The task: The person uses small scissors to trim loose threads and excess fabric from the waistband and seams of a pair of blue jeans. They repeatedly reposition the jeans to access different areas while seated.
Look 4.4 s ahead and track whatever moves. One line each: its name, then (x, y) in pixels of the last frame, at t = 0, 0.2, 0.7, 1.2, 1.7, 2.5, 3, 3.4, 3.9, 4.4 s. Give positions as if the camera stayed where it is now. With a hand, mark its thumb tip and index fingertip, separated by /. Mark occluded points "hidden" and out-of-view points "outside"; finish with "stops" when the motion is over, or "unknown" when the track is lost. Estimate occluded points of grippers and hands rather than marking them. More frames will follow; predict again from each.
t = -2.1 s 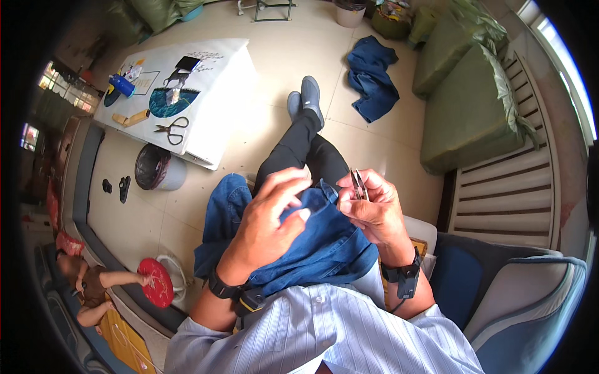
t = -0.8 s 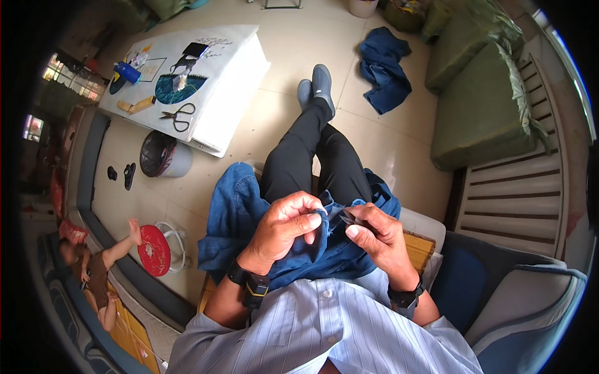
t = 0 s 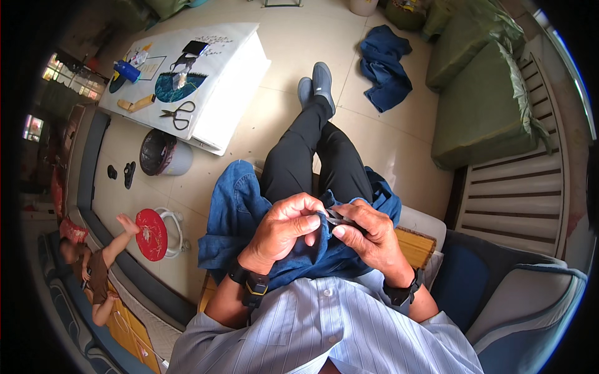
small thread snips: (341, 220) (340, 220) (335, 220) (332, 220) (331, 216) (379, 201) (376, 202) (370, 209) (409, 231) (372, 208)
left hand: (316, 217)/(321, 213) (316, 217)/(322, 213) (316, 218)/(321, 213) (315, 218)/(320, 214) (318, 217)/(321, 212) (320, 220)/(323, 210) (326, 214)/(329, 200) (339, 207)/(340, 195) (321, 224)/(313, 200) (323, 234)/(317, 207)
right hand: (333, 233)/(334, 213) (333, 233)/(334, 213) (330, 233)/(332, 214) (331, 233)/(331, 218) (331, 231)/(332, 215) (367, 200)/(375, 192) (355, 216)/(357, 202) (351, 218)/(355, 203) (395, 240)/(394, 237) (358, 220)/(360, 213)

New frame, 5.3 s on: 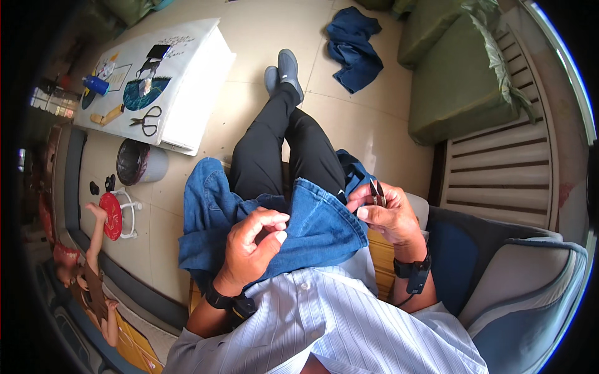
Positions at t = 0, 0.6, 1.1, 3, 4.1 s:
blue denim jeans: (294, 237) (277, 218) (277, 223) (268, 217) (257, 215)
small thread snips: (377, 193) (366, 201) (371, 241) (338, 157) (378, 121)
left hand: (281, 236)/(283, 220) (299, 257)/(312, 247) (312, 271)/(325, 261) (224, 168)/(224, 161) (223, 280)/(217, 262)
right hand: (359, 212)/(355, 200) (350, 229)/(346, 212) (361, 267)/(356, 253) (330, 172)/(331, 168) (366, 134)/(364, 133)

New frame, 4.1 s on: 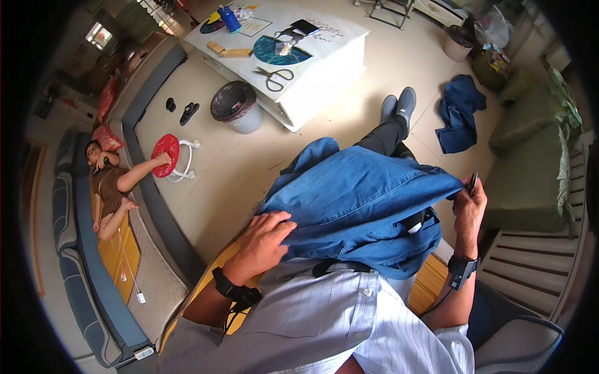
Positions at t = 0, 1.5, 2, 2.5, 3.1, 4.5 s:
blue denim jeans: (356, 206) (393, 193) (429, 220) (393, 198) (369, 210) (379, 207)
small thread snips: (473, 183) (543, 154) (578, 210) (473, 184) (439, 157) (452, 208)
left hand: (286, 244)/(292, 226) (316, 148)/(328, 147) (413, 184)/(419, 180) (376, 202)/(389, 199) (358, 258)/(364, 257) (333, 219)/(336, 215)
right hand: (460, 189)/(460, 187) (531, 153)/(531, 148) (564, 209)/(563, 204) (464, 186)/(463, 182) (429, 161)/(434, 155) (443, 214)/(446, 207)

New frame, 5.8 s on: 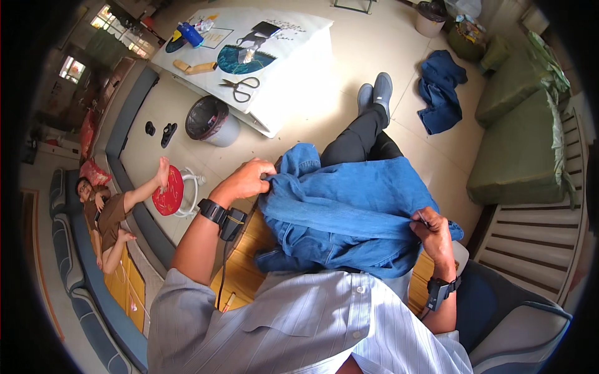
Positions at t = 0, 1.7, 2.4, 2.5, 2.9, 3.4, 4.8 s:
blue denim jeans: (342, 213) (351, 221) (347, 217) (344, 222) (347, 228) (338, 227) (363, 214)
small thread snips: (423, 220) (493, 239) (494, 244) (494, 242) (492, 238) (491, 238) (504, 225)
left hand: (264, 185)/(273, 177) (289, 194)/(292, 179) (270, 184)/(264, 173) (270, 210)/(261, 202) (282, 211)/(295, 208) (248, 203)/(262, 186) (309, 164)/(307, 161)
right hand: (414, 227)/(416, 222) (484, 233)/(487, 233) (487, 240)/(490, 240) (486, 237)/(490, 238) (484, 232)/(488, 234) (483, 233)/(487, 233) (495, 220)/(497, 220)

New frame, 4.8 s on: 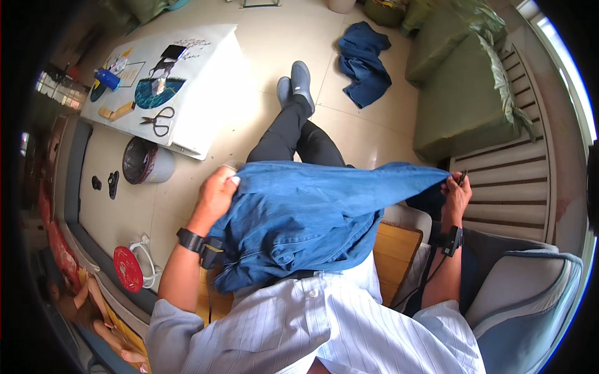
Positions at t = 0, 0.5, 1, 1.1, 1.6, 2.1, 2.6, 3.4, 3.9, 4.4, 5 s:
blue denim jeans: (304, 213) (298, 200) (295, 201) (294, 201) (288, 204) (286, 204) (275, 205) (278, 211) (281, 206) (285, 197) (295, 198)
small thread snips: (461, 179) (411, 136) (396, 177) (394, 177) (359, 170) (356, 176) (369, 190) (394, 188) (384, 186) (371, 188) (433, 180)
left hand: (236, 180)/(233, 178) (280, 204)/(272, 189) (251, 207)/(248, 202) (227, 209)/(223, 206) (229, 240)/(223, 234) (241, 223)/(249, 205) (232, 158)/(231, 152) (249, 204)/(252, 176) (236, 227)/(239, 222) (204, 219)/(209, 203) (268, 227)/(269, 219)
right hand: (450, 176)/(452, 175) (399, 138)/(397, 136) (382, 181)/(381, 181) (380, 182)/(380, 182) (349, 178)/(349, 171) (350, 183)/(350, 176) (358, 200)/(360, 195) (381, 191)/(382, 192) (372, 198)/(375, 190) (367, 199)/(362, 191) (417, 180)/(419, 179)

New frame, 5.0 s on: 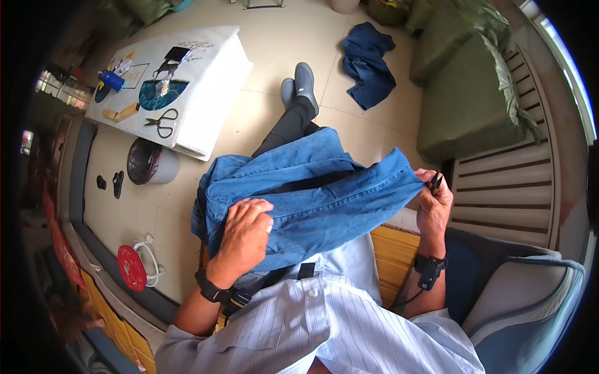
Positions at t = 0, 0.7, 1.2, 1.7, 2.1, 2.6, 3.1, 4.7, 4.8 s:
blue denim jeans: (295, 201) (266, 208) (276, 211) (282, 207) (280, 207) (278, 207) (280, 203) stops
small thread snips: (435, 182) (337, 227) (343, 235) (350, 234) (318, 237) (325, 226) (423, 191) (386, 199) (383, 200)
left hand: (268, 229)/(270, 222) (168, 217)/(166, 207) (233, 229)/(243, 204) (282, 204)/(282, 208) (277, 198)/(279, 198) (276, 198)/(277, 196) (267, 207)/(269, 205) (333, 224)/(357, 192) (339, 221)/(366, 188)
right hand: (419, 182)/(420, 181) (340, 233)/(339, 226) (335, 243)/(333, 239) (336, 238)/(335, 234) (305, 245)/(305, 233) (312, 235)/(309, 225) (412, 196)/(412, 191) (374, 217)/(372, 207) (370, 219)/(368, 209)

